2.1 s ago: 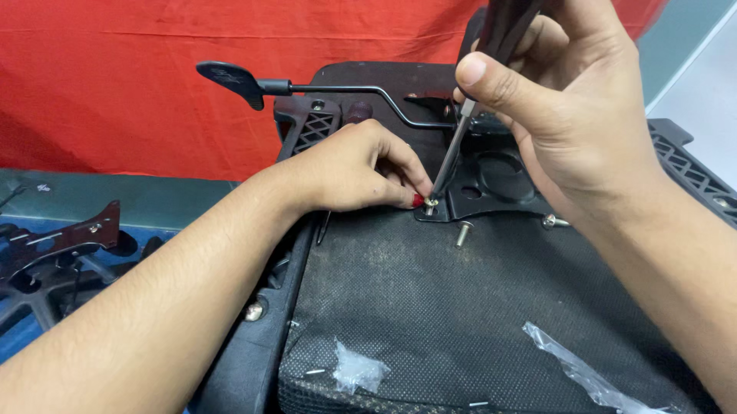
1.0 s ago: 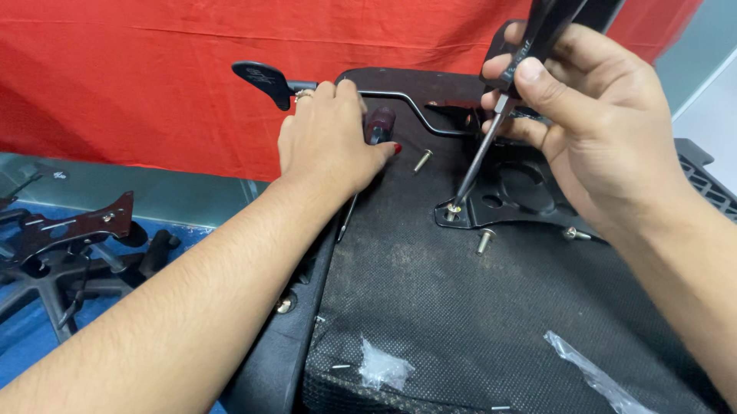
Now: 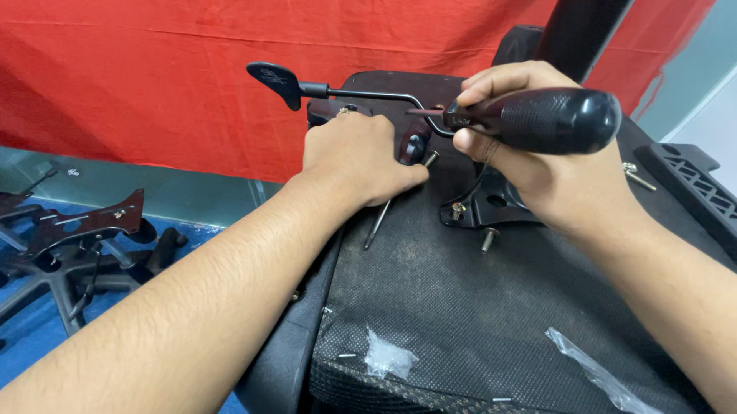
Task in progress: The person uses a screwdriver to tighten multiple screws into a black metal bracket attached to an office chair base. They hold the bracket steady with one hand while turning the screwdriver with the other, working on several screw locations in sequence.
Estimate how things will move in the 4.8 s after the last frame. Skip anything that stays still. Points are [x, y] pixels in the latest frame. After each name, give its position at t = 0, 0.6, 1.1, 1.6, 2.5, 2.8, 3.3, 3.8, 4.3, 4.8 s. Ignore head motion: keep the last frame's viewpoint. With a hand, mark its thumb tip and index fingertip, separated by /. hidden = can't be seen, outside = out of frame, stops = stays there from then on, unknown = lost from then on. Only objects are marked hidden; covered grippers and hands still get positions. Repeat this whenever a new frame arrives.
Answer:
dark blue-black handled Phillips screwdriver: [495, 118] [390, 206] [365, 220] stops
black handled flathead screwdriver: [409, 155] [387, 134] [418, 139] [437, 142] [540, 85] [560, 62] [538, 83] [538, 84] [531, 87] [528, 91]
left hand: [421, 176]/[375, 163] [392, 101]/[374, 149] [431, 112]/[402, 159] [438, 110]/[425, 155] [452, 209]/[451, 192] [445, 221]/[453, 199] [443, 221]/[449, 201] [447, 216]/[452, 201] stops
right hand: [448, 136]/[464, 96] [411, 202]/[391, 178] [453, 106]/[439, 123] [445, 127]/[434, 145] [567, 50]/[526, 63] [601, 16]/[570, 27] [556, 40]/[543, 40] [545, 51]/[553, 23] [529, 62]/[537, 26] [532, 59]/[541, 20]

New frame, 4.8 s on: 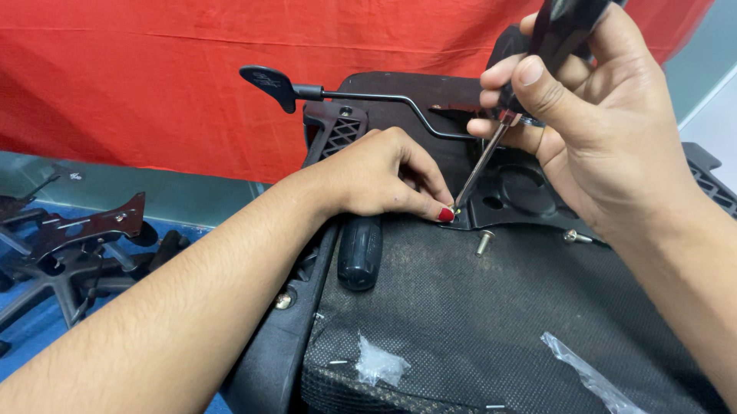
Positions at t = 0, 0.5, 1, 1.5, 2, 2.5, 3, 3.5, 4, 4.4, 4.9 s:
black handled flathead screwdriver: [517, 98] [516, 97] [518, 89] [522, 87] [514, 87] [507, 91] [508, 87] [500, 93] [503, 90] [500, 89] [506, 90]
right hand: [524, 64]/[534, 25] [520, 69]/[533, 23] [562, 43]/[527, 19] [561, 47]/[548, 29] [521, 62]/[531, 9] [513, 66]/[528, 10] [560, 44]/[535, 20] [510, 71]/[530, 22] [499, 75]/[506, 8] [520, 67]/[511, 19] [531, 61]/[520, 20]

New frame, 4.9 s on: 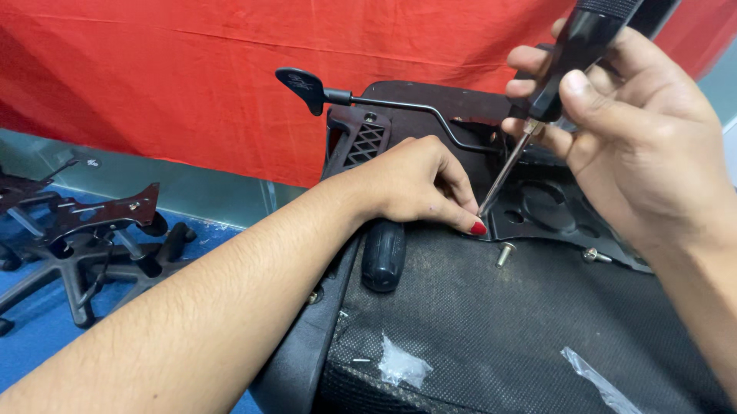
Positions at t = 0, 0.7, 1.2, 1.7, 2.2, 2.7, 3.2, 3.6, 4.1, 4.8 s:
right hand: [573, 80]/[563, 39] [578, 76]/[567, 35] [581, 74]/[568, 28] [582, 68]/[570, 36] [538, 104]/[560, 33] [531, 104]/[562, 20] [557, 87]/[572, 14] [589, 78]/[570, 36] [572, 82]/[564, 44] [572, 86]/[559, 39]

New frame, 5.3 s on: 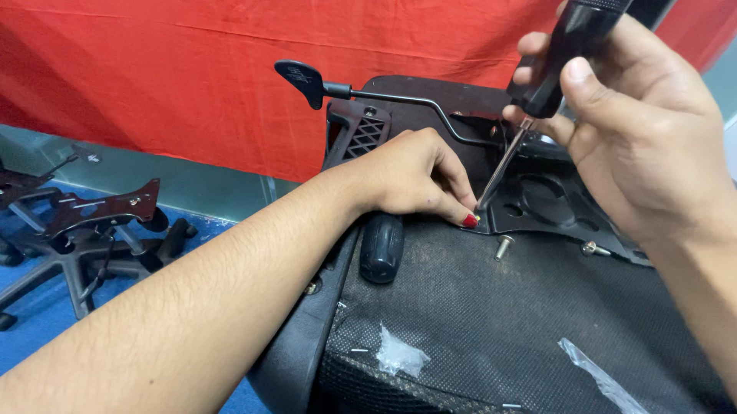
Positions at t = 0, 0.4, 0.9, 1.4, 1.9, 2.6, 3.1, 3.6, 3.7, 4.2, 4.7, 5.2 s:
right hand: [570, 69]/[557, 30] [547, 73]/[580, 9] [538, 82]/[558, 22] [540, 83]/[556, 21] [556, 78]/[561, 20] [534, 86]/[557, 21] [528, 114]/[541, 42] [544, 94]/[547, 38] [531, 97]/[554, 29] [534, 88]/[552, 17] [546, 91]/[550, 32] [567, 80]/[554, 36]

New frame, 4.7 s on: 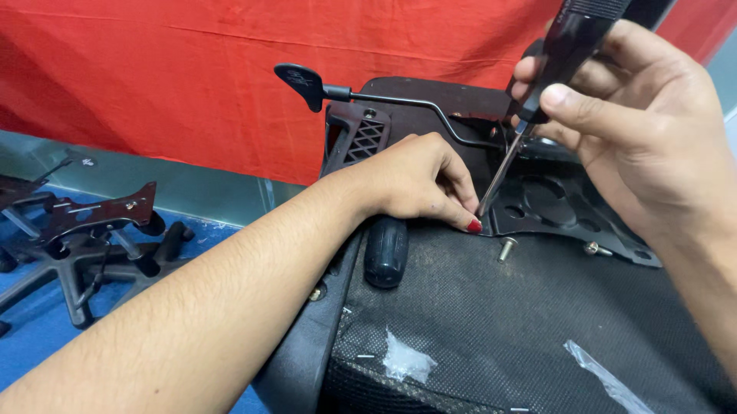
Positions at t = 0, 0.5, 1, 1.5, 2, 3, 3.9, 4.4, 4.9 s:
black handled flathead screwdriver: [534, 108] [540, 108] [547, 110] [558, 112] [547, 111] [549, 111] [583, 151] hidden hidden
left hand: [471, 231]/[467, 213] [471, 233]/[468, 214] [453, 203]/[474, 196] [449, 204]/[473, 201] [449, 203]/[470, 201] [452, 204]/[470, 202] [456, 206]/[489, 177] [487, 236]/[486, 189] [466, 183]/[468, 176]
right hand: [548, 96]/[553, 37] [570, 85]/[556, 41] [563, 94]/[558, 47] [560, 82]/[558, 45] [537, 120]/[565, 31] [573, 81]/[561, 37] [571, 101]/[567, 59] [497, 138]/[481, 133] [499, 135]/[478, 135]

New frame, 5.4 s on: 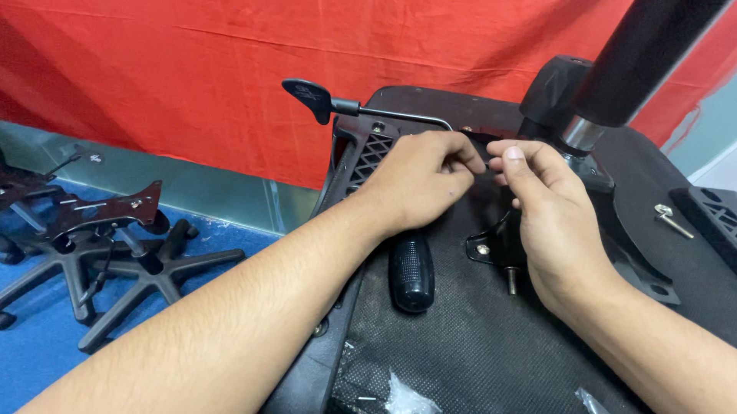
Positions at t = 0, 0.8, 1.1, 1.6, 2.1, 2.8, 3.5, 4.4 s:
dark blue-black handled Phillips screwdriver: [408, 241] [406, 246] [423, 228] [440, 235] [562, 155] [619, 143] [599, 146] [574, 141]
left hand: [465, 175]/[475, 165] [426, 184]/[409, 161] [437, 172]/[422, 140] [437, 148]/[420, 128] [445, 145]/[440, 149] [488, 235]/[499, 228] [469, 252]/[477, 235] [496, 238]/[487, 225]
right hand: [512, 152]/[487, 154] [521, 147]/[506, 144] [491, 189]/[493, 146] [472, 269]/[425, 232] [531, 156]/[582, 103] [669, 82]/[686, 73] [621, 97]/[678, 37] [547, 137]/[583, 73]

